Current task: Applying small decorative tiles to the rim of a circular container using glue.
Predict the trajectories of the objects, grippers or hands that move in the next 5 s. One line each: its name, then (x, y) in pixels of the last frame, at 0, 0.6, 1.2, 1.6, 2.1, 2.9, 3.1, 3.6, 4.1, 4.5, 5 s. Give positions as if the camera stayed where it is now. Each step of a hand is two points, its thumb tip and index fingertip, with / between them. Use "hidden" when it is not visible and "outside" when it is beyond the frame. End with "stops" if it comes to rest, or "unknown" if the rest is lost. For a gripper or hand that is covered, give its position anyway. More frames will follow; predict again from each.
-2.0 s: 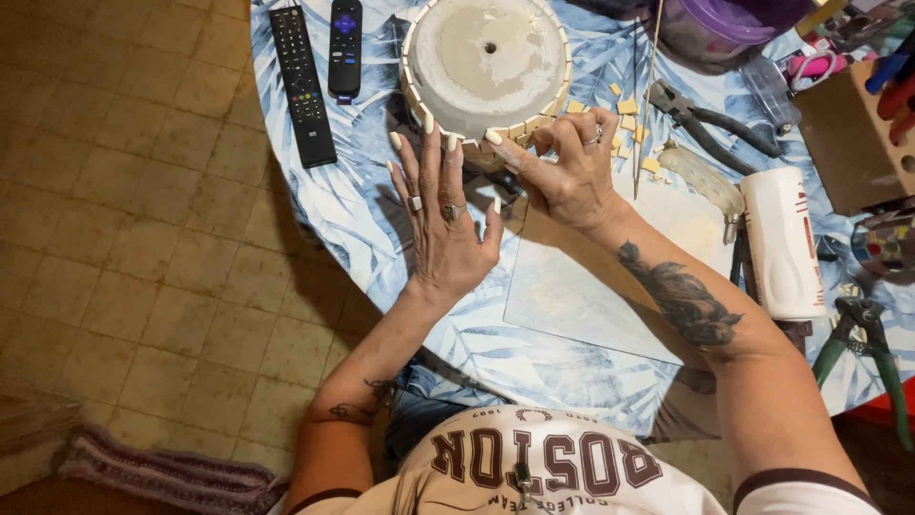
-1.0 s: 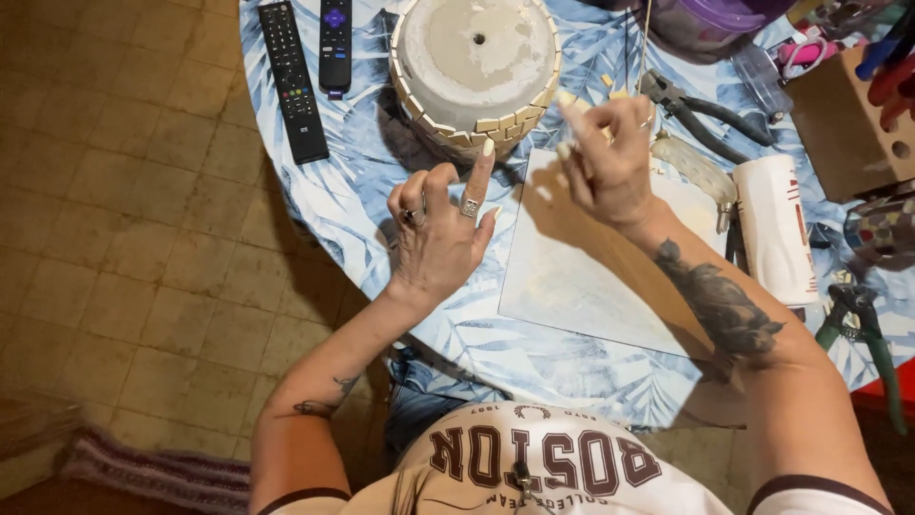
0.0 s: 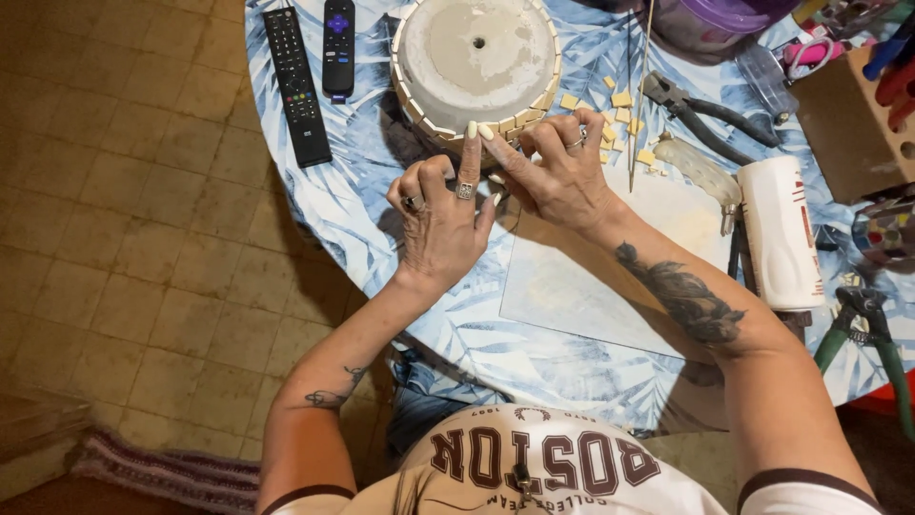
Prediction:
left hand: (493, 195)/(475, 137) (493, 195)/(477, 134) (490, 197)/(474, 136) (481, 206)/(473, 152) (477, 204)/(460, 148) (451, 183)/(480, 140) (444, 181)/(481, 137) (447, 184)/(481, 136) (443, 182)/(479, 138) (439, 186)/(480, 138) (434, 186)/(479, 138)
right hand: (499, 171)/(487, 135) (501, 164)/(486, 133) (505, 173)/(486, 142) (559, 145)/(568, 99) (503, 162)/(491, 132) (518, 132)/(505, 103) (520, 107)/(507, 110) (506, 108)/(496, 112) (505, 108)/(495, 111) (523, 101)/(509, 102) (582, 74)/(568, 77)

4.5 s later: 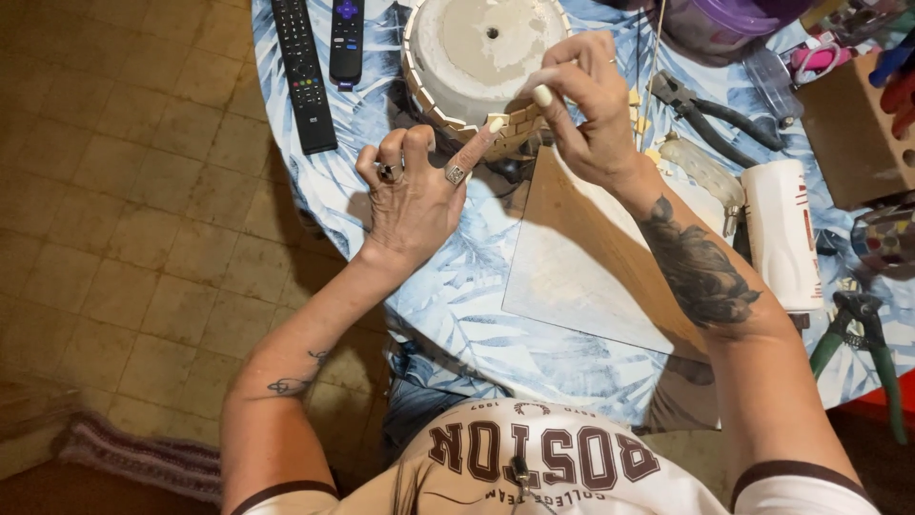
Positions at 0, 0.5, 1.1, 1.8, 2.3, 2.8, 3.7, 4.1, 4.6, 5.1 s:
long thin stick: (655, 60) (655, 60) (654, 69) (654, 47) (596, 25) (625, 18) (648, 27) (633, 52) stops
left hand: (447, 176)/(491, 128) (441, 176)/(489, 129) (448, 180)/(490, 127) (435, 179)/(490, 127) (437, 178)/(488, 125) (436, 177)/(488, 126) (431, 175)/(488, 126) (435, 182)/(489, 128) (457, 179)/(448, 117) (458, 187)/(450, 129)
right hand: (538, 91)/(523, 92) (597, 67)/(582, 70) (638, 138)/(660, 161) (582, 77)/(563, 76) (539, 71)/(528, 80) (535, 84)/(524, 91) (672, 72)/(690, 87) (599, 107)/(611, 87) (509, 174)/(499, 127) (510, 164)/(497, 122)

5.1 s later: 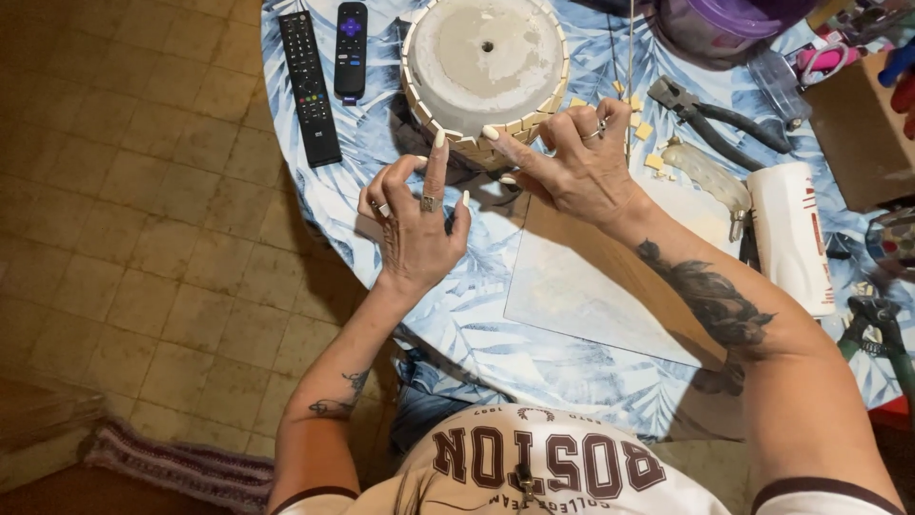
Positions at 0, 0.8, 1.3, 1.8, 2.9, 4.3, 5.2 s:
left hand: (458, 197)/(447, 142) (457, 201)/(441, 150) (477, 162)/(423, 84) (481, 168)/(451, 86) (492, 132)/(463, 92) stops
right hand: (506, 175)/(492, 133) (509, 156)/(493, 130) (515, 132)/(549, 62) (531, 163)/(527, 134) (515, 187)/(501, 154) (496, 191)/(511, 159) (519, 178)/(495, 147)

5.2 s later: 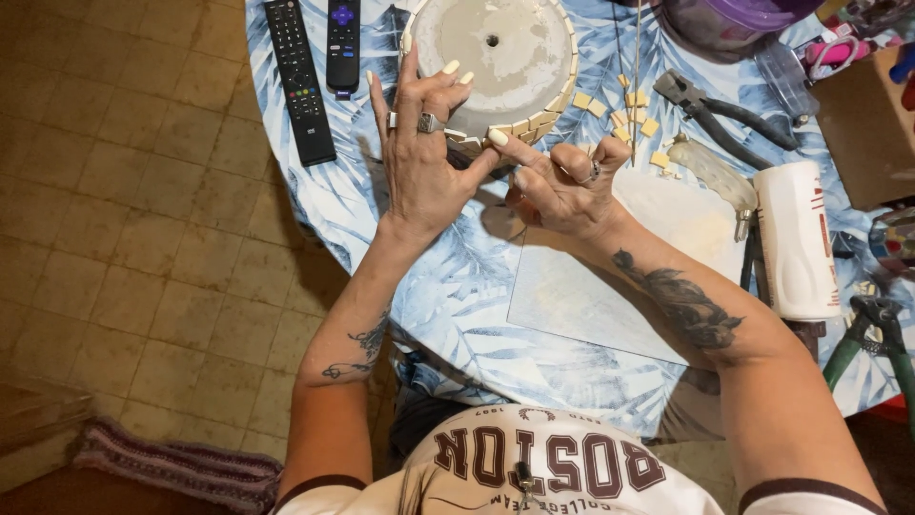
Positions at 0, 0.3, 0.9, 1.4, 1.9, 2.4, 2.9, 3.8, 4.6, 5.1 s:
round gray pot with mosaic tiles: (490, 67) (490, 67) (490, 67) (490, 67) (490, 67) (490, 69) (483, 67) (478, 86) stops
left hand: (500, 134)/(468, 88) (501, 133)/(467, 88) (500, 134)/(468, 87) (501, 133)/(467, 87) (474, 154)/(407, 46) (373, 48)/(398, 15) (372, 64)/(388, 25) (380, 128)/(375, 89) (595, 292)/(605, 264) (605, 296)/(613, 264)
right hand: (525, 179)/(500, 147) (531, 172)/(500, 149) (529, 154)/(496, 147) (531, 166)/(497, 147) (576, 137)/(590, 94) (592, 50)/(551, 21) (585, 32)/(539, 18) (604, 18)/outside (635, 156)/(626, 144) (588, 91)/(593, 89)

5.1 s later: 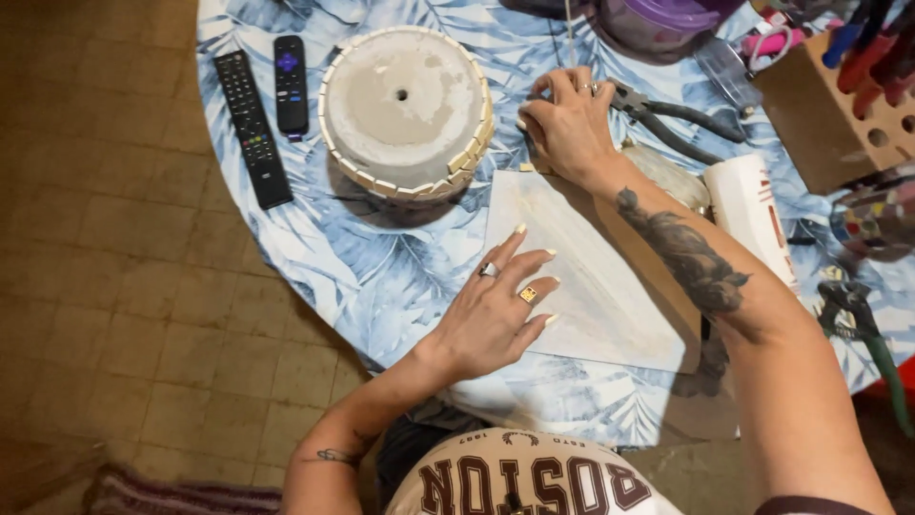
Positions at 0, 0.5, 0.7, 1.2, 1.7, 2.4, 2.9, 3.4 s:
small cream square tile: (525, 112) (533, 142) (529, 204) (507, 252) (506, 264) (526, 268) (529, 275) (527, 277)
left hand: (547, 316)/(552, 283) (520, 298)/(522, 269) (519, 283)/(507, 238) (513, 266)/(501, 250) (508, 274)/(502, 275) (520, 277)/(521, 269) (522, 283)/(527, 273) (529, 281)/(524, 281)
right hand: (522, 114)/(527, 112) (528, 150)/(525, 144) (533, 211)/(526, 187) (513, 256)/(510, 236) (615, 135)/(611, 146) (585, 176)/(578, 167) (632, 169)/(621, 160) (641, 200)/(635, 185)

